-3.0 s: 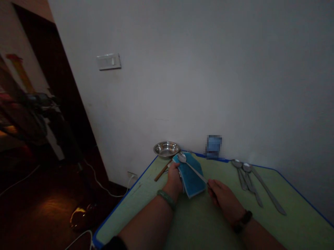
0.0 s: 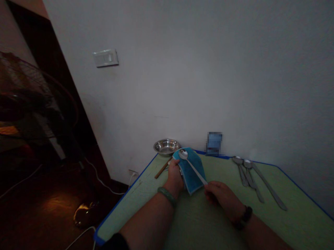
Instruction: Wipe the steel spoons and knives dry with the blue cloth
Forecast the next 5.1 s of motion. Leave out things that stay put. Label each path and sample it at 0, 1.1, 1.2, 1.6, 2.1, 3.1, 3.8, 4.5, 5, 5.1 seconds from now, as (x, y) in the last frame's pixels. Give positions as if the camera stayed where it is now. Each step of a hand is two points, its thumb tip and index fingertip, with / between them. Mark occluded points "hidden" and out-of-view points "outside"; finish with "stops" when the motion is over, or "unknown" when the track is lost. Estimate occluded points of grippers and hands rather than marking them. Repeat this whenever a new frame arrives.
right hand: (204, 185)/(207, 195) (204, 184)/(207, 194) (204, 183)/(207, 193) (206, 181)/(208, 190) (208, 179)/(208, 189) (208, 178)/(209, 190) (210, 178)/(212, 188) (210, 182)/(212, 190) (208, 179)/(210, 189) (209, 179)/(210, 189)

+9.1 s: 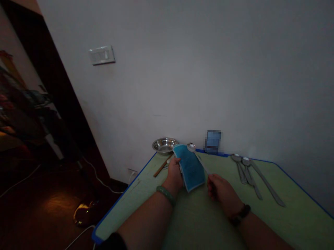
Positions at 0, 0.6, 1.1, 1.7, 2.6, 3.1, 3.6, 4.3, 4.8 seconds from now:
long-handled steel spoon: (200, 160) (204, 159) (195, 161) (194, 163) (196, 162) (195, 164) (195, 162) (196, 161) (195, 164)
right hand: (208, 175)/(208, 184) (210, 173)/(209, 181) (206, 176)/(206, 186) (205, 177)/(206, 188) (207, 177)/(209, 187) (210, 178)/(215, 188) (208, 176)/(211, 187) (207, 176)/(207, 185) (210, 177)/(214, 186)

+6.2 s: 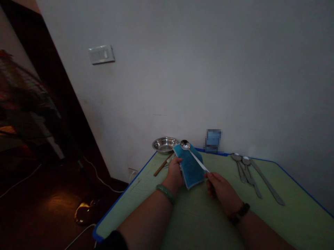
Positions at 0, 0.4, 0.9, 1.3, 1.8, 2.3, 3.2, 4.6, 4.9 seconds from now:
right hand: (207, 173)/(204, 177) (208, 173)/(204, 176) (212, 171)/(208, 168) (210, 173)/(208, 168) (210, 175)/(208, 170) (207, 179)/(202, 176) (204, 180)/(199, 175) (204, 181)/(199, 177) (204, 180)/(197, 179)

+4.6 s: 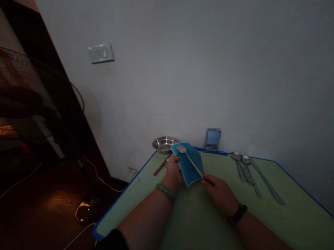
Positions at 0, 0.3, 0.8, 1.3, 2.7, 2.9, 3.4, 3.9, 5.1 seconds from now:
right hand: (204, 180)/(199, 176) (203, 179)/(197, 178) (207, 176)/(203, 182) (208, 174)/(203, 172) (205, 178)/(202, 181) stops

